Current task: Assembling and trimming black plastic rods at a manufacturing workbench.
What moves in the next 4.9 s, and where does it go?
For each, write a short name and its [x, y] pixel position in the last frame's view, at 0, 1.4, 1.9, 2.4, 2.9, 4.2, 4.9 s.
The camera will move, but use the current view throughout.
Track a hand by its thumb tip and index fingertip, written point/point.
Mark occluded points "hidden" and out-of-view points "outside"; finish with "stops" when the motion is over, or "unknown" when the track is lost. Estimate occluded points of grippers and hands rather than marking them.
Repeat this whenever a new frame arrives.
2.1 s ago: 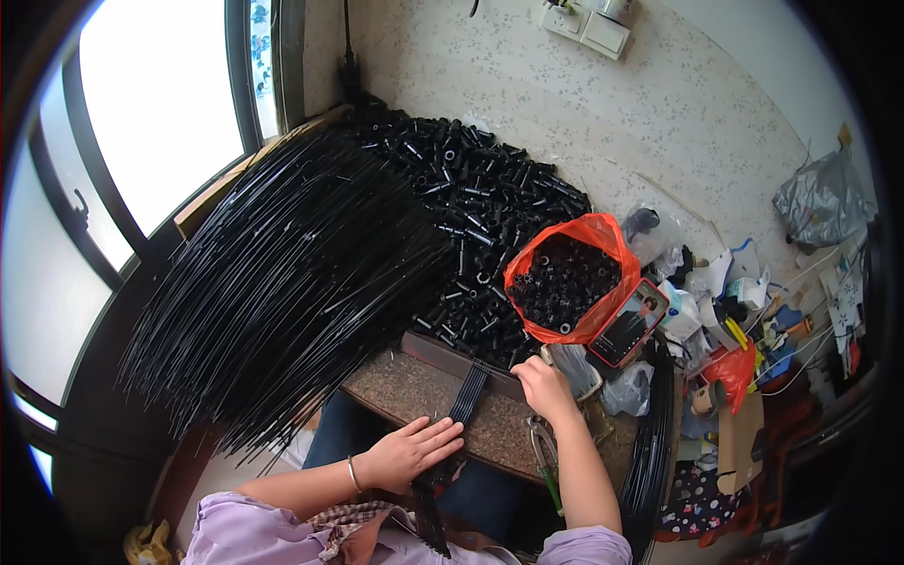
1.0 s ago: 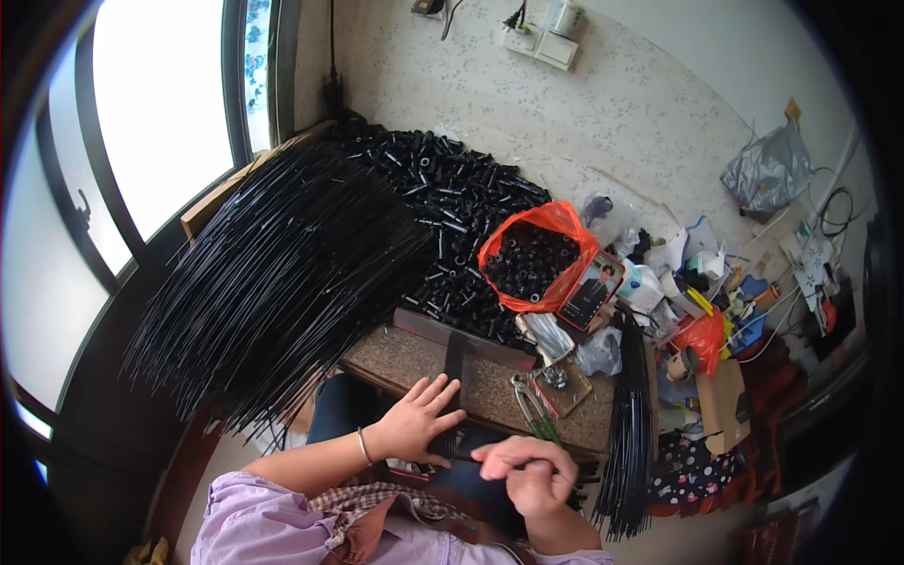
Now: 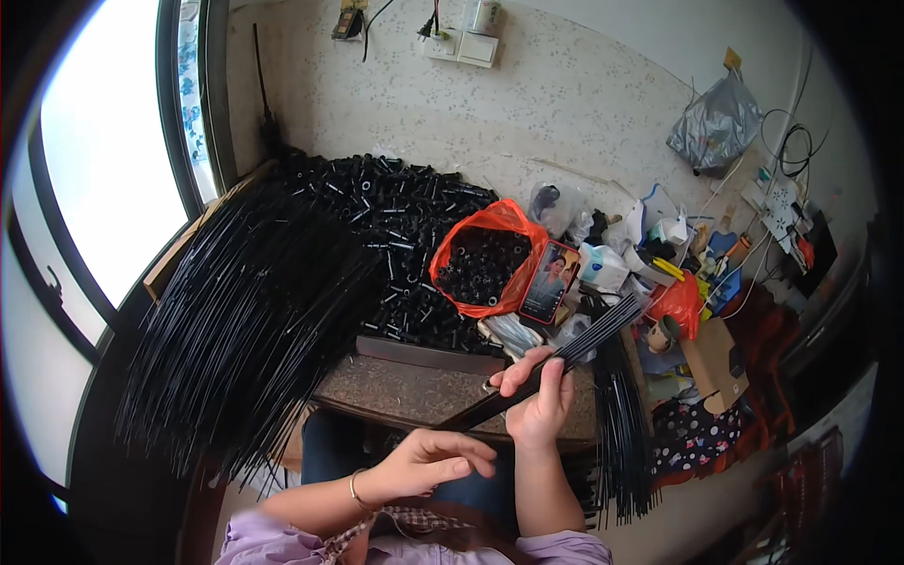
bundle of black rods: [534, 379] [422, 461] [427, 484] [425, 485] [414, 486] [413, 480] [410, 488]
black plastic tube fitting: hidden hidden [399, 404] [377, 403] [386, 417] [377, 421] [379, 423]
thin metal wire: hidden [434, 408] [435, 428] [432, 427] [428, 428] [422, 424] [414, 435]
left hand: [465, 462]/[488, 448] [412, 334]/[418, 330] [406, 403]/[402, 394] [407, 415]/[409, 403] [411, 428]/[416, 417] [409, 430]/[414, 417] [397, 445]/[400, 434]
right hand: [559, 363]/[531, 355] [429, 410]/[419, 412] [449, 429]/[446, 426] [446, 431]/[444, 426] [431, 434]/[437, 427] [425, 431]/[424, 427] [416, 443]/[400, 444]

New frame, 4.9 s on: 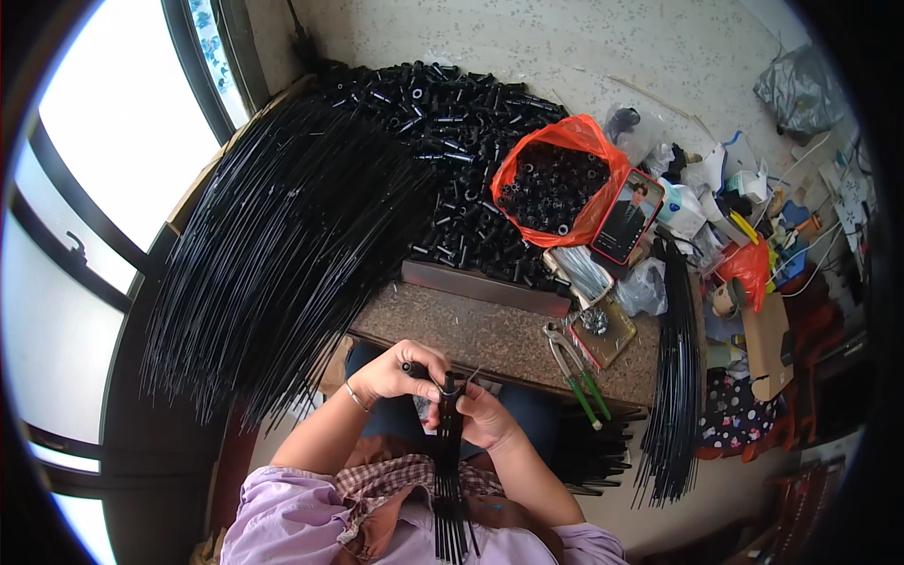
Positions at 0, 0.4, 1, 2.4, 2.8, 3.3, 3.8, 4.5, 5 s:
bundle of black rods: [448, 449] [451, 438] [448, 448] [442, 453] [472, 429] [447, 402] [451, 393] [448, 401] [444, 384]
black plastic tube fitting: [420, 371] [456, 343] [470, 348] [482, 402] [505, 368] [476, 368] [464, 353] [460, 370] [453, 348]
left hand: [438, 399]/[443, 385] [469, 347]/[498, 329] [468, 362]/[455, 352] [455, 414]/[453, 409] [445, 383]/[468, 347] [471, 411]/[469, 381] [477, 413]/[476, 372] [472, 411]/[473, 391] [467, 398]/[467, 372]
right hand: [460, 397]/[442, 395] [463, 389]/[460, 393] [465, 390]/[463, 392] [478, 427]/[458, 401] [497, 402]/[489, 389] [462, 406]/[468, 395] [459, 395]/[476, 377] [461, 399]/[487, 371] [457, 392]/[485, 360]

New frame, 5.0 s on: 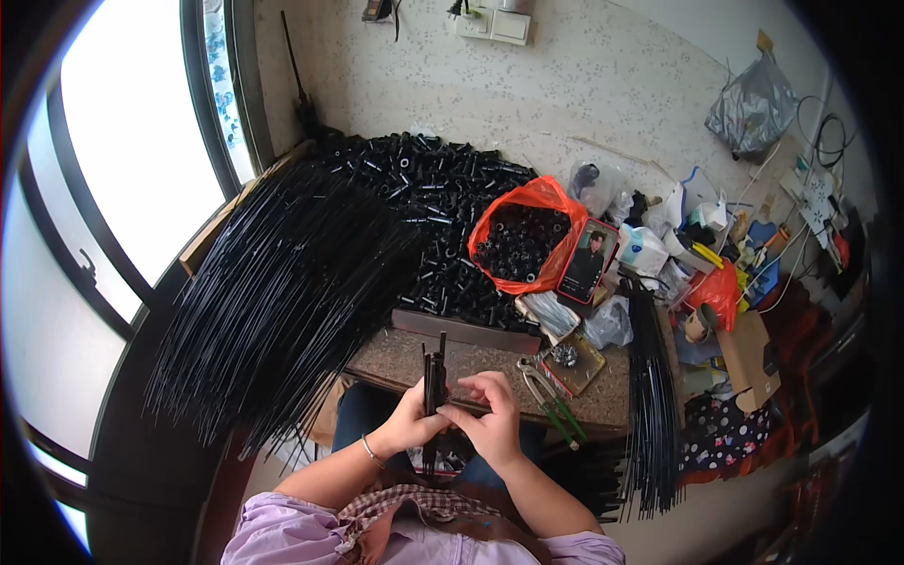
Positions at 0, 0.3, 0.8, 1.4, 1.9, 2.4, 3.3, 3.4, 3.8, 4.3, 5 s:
bundle of black rods: [431, 404] [449, 406] [446, 408] [423, 348] [426, 361] [424, 353] [426, 352] [433, 352] [422, 348] [407, 368] [380, 359]
black plastic tube fitting: [438, 373] [462, 379] [463, 395] [434, 320] [446, 336] [439, 330] [443, 326] [454, 325] [434, 313] [418, 348] [393, 343]
green-handled pincers: [549, 400] [549, 400] [549, 400] [518, 390] [495, 440] [485, 441] [475, 432] [482, 432] [485, 421] [481, 426] [497, 403]
left hand: [451, 418]/[451, 394] [466, 417]/[477, 387] [467, 410]/[452, 398] [463, 409]/[453, 299] [463, 424]/[451, 324] [468, 402]/[461, 330] [465, 412]/[458, 349] [471, 405]/[460, 352] [478, 397]/[460, 363] [464, 393]/[440, 377] [406, 403]/[419, 376]
right hand: [442, 410]/[465, 381] [457, 412]/[481, 377] [498, 421]/[504, 410] [516, 453]/[522, 443] [531, 471]/[509, 475] [494, 489]/[483, 492] [468, 484]/[459, 463] [479, 466]/[463, 441] [464, 458]/[466, 451] [472, 453]/[478, 444] [518, 457]/[519, 441]

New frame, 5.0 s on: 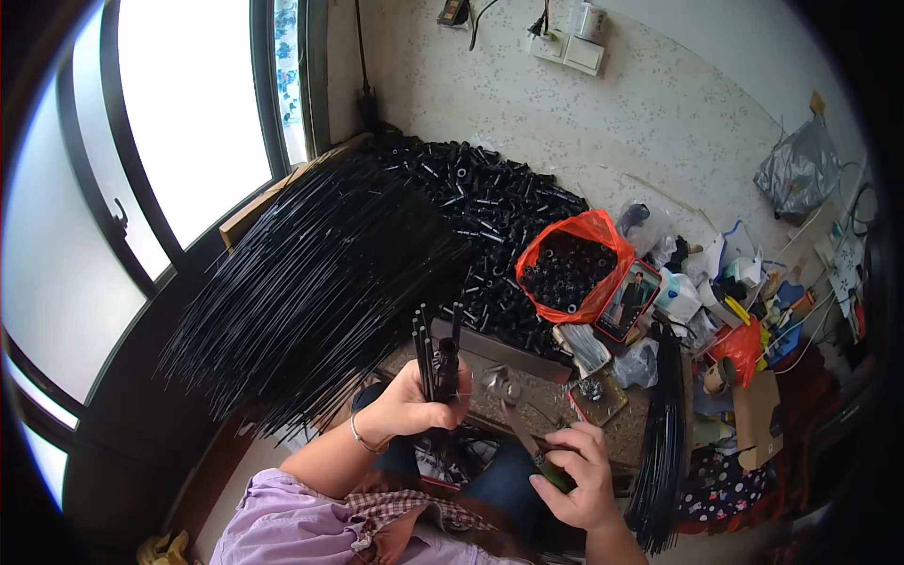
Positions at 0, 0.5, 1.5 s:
bundle of black rods: [431, 373] [436, 368] [451, 367]
black plastic tube fitting: [446, 359] [453, 347] [477, 359]
green-handled pincers: [528, 429] [547, 421] [490, 461]
left hand: [452, 420]/[464, 394] [464, 392]/[466, 379] [490, 385]/[487, 376]
right hand: [540, 484]/[544, 469] [573, 456]/[576, 451] [490, 515]/[474, 507]

